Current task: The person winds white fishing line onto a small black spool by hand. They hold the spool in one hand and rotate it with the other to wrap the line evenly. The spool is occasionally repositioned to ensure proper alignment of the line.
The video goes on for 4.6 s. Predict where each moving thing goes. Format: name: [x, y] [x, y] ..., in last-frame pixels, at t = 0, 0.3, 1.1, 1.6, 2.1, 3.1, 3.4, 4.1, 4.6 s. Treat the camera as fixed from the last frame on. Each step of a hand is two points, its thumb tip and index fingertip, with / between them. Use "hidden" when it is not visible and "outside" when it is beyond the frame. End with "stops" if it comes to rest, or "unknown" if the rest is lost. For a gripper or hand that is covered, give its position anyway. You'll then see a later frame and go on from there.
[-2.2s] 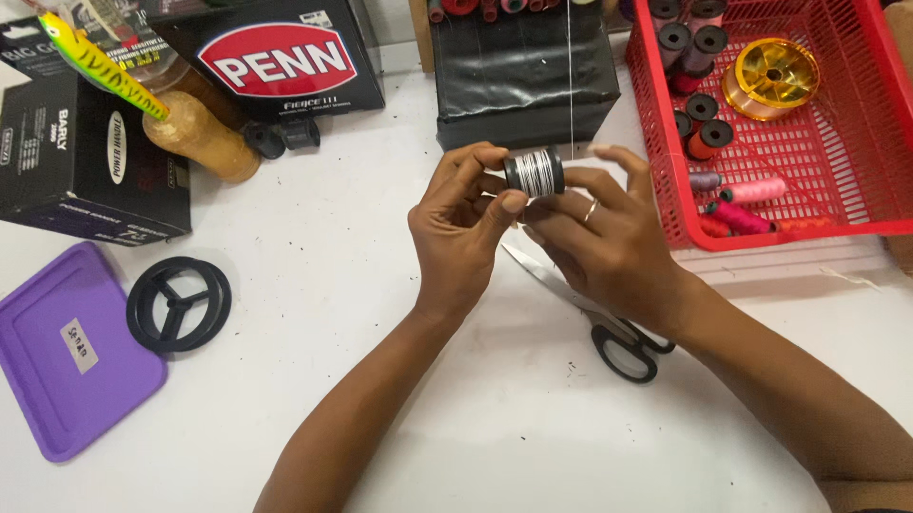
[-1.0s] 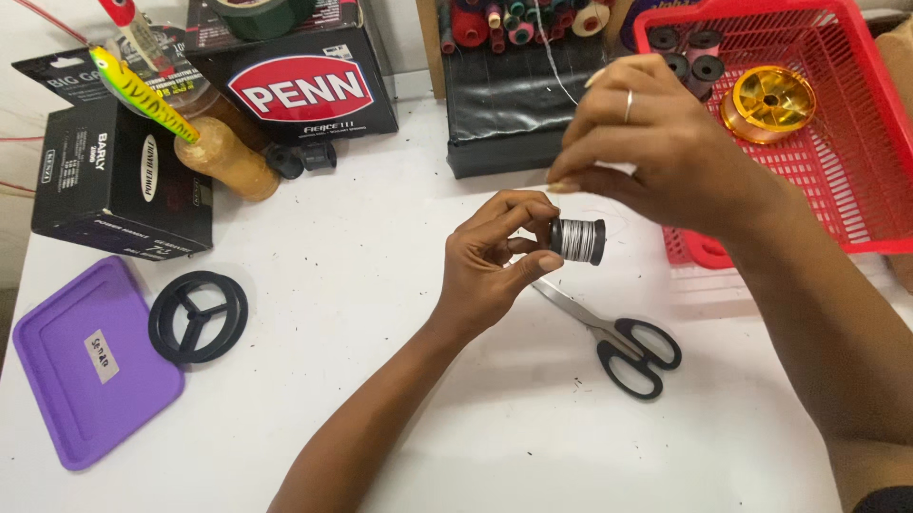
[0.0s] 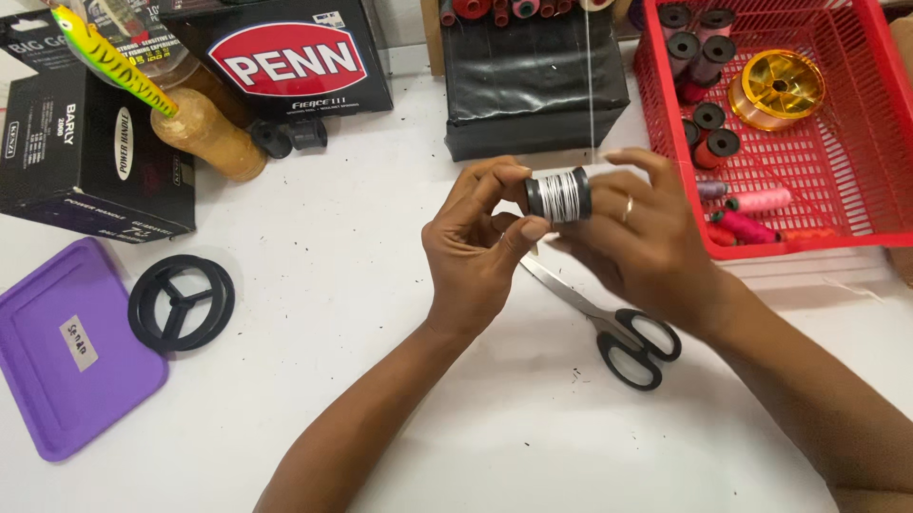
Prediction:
small black spool with white line: [559, 197] [580, 216] [556, 192] [576, 204] [575, 200] [558, 189] [574, 197] [548, 178] [549, 177]
left hand: [543, 218]/[529, 181] [562, 232]/[556, 195] [537, 212]/[531, 178] [554, 216]/[551, 181] [551, 201]/[552, 184] [542, 189]/[549, 185] [547, 196]/[553, 178] [516, 173]/[533, 186] [519, 172]/[533, 179]
right hand: [549, 234]/[564, 223] [568, 169]/[585, 172] [552, 206]/[563, 185] [550, 164]/[561, 156] [546, 132]/[565, 133] [555, 185]/[566, 209] [561, 162]/[569, 164] [566, 159]/[548, 160] [563, 160]/[547, 150]

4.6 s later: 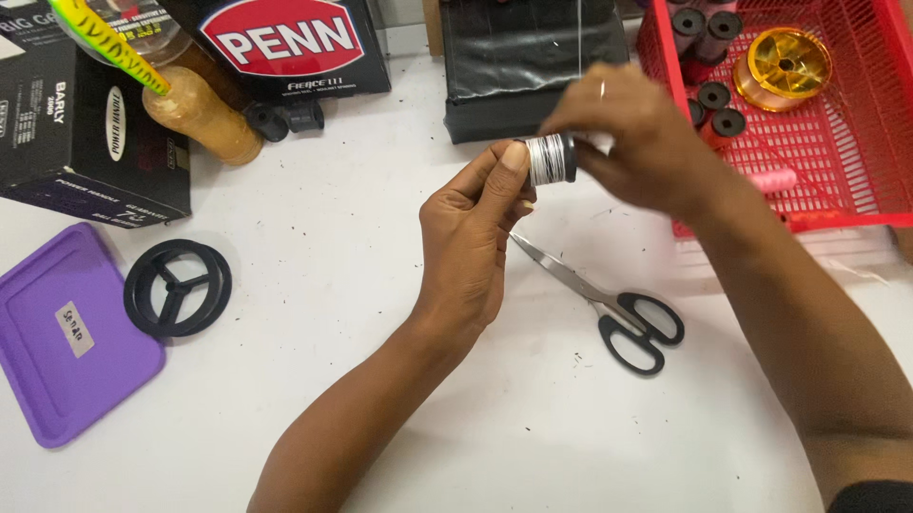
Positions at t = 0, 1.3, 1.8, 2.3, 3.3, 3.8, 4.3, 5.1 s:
small black spool with white line: [549, 158] [513, 162] [535, 191] [538, 154] [559, 157] [543, 128] [554, 135] [572, 162]
left hand: [519, 152]/[533, 161] [486, 154]/[504, 154] [516, 178]/[523, 168] [526, 172]/[505, 139] [559, 187]/[553, 134] [532, 153]/[516, 106] [534, 161]/[530, 114] [553, 163]/[559, 151]
right hand: [564, 144]/[548, 133] [533, 212]/[546, 219] [551, 146]/[541, 151] [537, 174]/[513, 165] [555, 178]/[568, 168] [548, 216]/[558, 220] [553, 180]/[560, 178] [561, 128]/[581, 146]

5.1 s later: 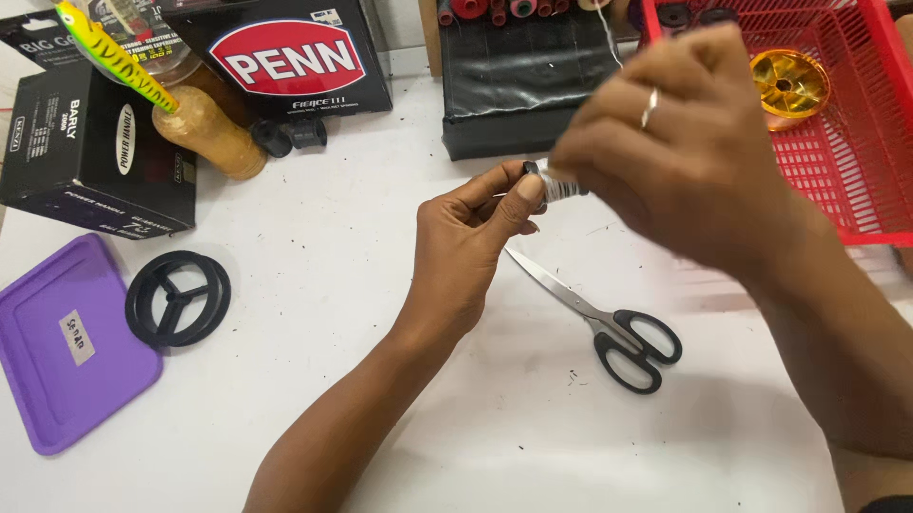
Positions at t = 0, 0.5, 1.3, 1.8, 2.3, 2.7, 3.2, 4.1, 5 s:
small black spool with white line: [556, 181] [545, 171] [544, 164] [551, 173] [563, 190] [558, 185] [554, 177] [567, 186] [542, 164]
left hand: [536, 183]/[546, 170] [524, 180]/[524, 160] [519, 172]/[519, 148] [524, 183]/[535, 157] [538, 190]/[554, 168] [538, 185]/[554, 174] [529, 179]/[537, 165] [537, 188]/[557, 171] [524, 174]/[528, 154]
right hand: [541, 149]/[563, 166] [532, 210]/[547, 231] [542, 240]/[561, 241] [554, 195]/[571, 180] [545, 144]/[553, 151] [538, 143]/[552, 151] [561, 219]/[564, 230] [530, 144]/[539, 138] [550, 220]/[564, 220]

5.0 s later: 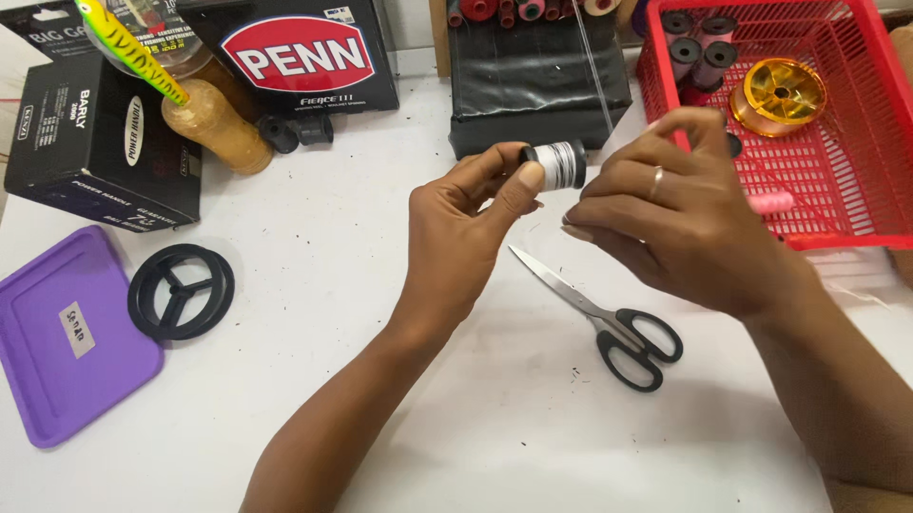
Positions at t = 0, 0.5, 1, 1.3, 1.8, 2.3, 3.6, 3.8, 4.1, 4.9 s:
small black spool with white line: [555, 165] [567, 184] [561, 195] [568, 206] [572, 198] [580, 202] [597, 217] [606, 225] [610, 224] [587, 204]
left hand: [537, 174]/[541, 156] [549, 206]/[544, 159] [545, 218]/[535, 172] [543, 212]/[553, 187] [552, 211]/[557, 175] [567, 228]/[548, 183] [574, 232]/[575, 203] [586, 240]/[585, 210] [588, 237]/[587, 213] [571, 223]/[564, 194]
right hand: [563, 221]/[576, 221] [554, 238]/[560, 230] [573, 186]/[583, 183] [578, 178]/[596, 191] [573, 211]/[576, 229] [562, 237]/[569, 217] [583, 167]/[592, 165] [595, 165]/[604, 160] [604, 172]/[610, 164] [595, 256]/[602, 248]

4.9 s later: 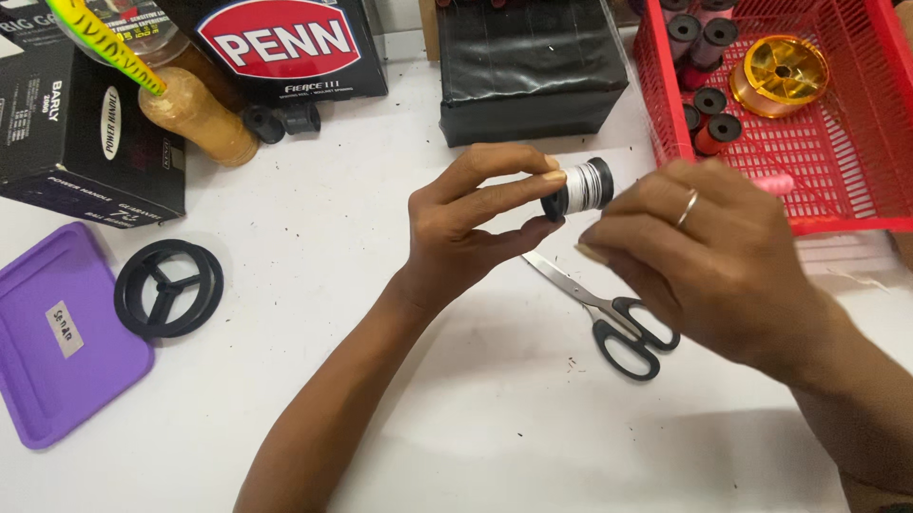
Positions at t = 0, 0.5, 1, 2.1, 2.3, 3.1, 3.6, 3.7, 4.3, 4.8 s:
small black spool with white line: [578, 188] [565, 179] [567, 189] [536, 157] [547, 160] [556, 175] [560, 171] [559, 171] [573, 184] [578, 179]
left hand: [562, 209]/[554, 178] [547, 199]/[535, 164] [550, 199]/[545, 165] [520, 186]/[509, 137] [530, 185]/[525, 136] [539, 199]/[531, 162] [546, 186]/[541, 185] [550, 188]/[547, 188] [552, 215]/[564, 211] [568, 203]/[549, 157]
right hand: [586, 243]/[594, 234] [558, 224]/[549, 200] [564, 185]/[567, 183] [535, 192]/[546, 178] [561, 186]/[584, 180] [562, 184]/[562, 171] [600, 176]/[547, 209] [587, 171]/[546, 210] [597, 177]/[619, 236] [598, 192]/[586, 230]

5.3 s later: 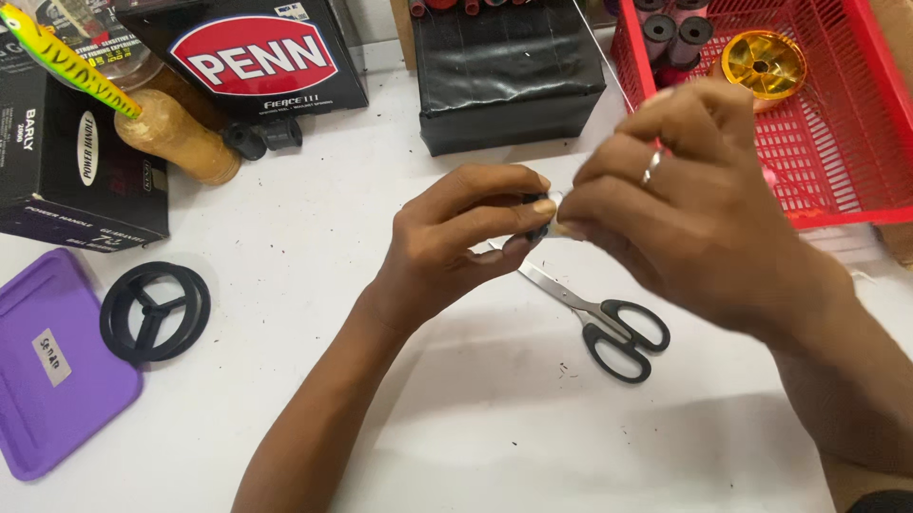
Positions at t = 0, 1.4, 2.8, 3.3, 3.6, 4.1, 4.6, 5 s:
small black spool with white line: [548, 214] [551, 209] [543, 193] [551, 203] [553, 186] [548, 174] [548, 175] [565, 206]
left hand: [542, 224]/[543, 212] [535, 215]/[532, 204] [526, 208]/[513, 189] [532, 220]/[523, 194] [540, 209]/[531, 174] [542, 200]/[526, 160] [537, 207]/[520, 158] [554, 236]/[545, 180]
right hand: [547, 219]/[571, 213] [541, 125]/[561, 133] [552, 191]/[571, 194] [552, 162]/[551, 164] [570, 236]/[573, 236] [551, 235]/[557, 235] [546, 216]/[546, 202] [545, 146]/[554, 139]

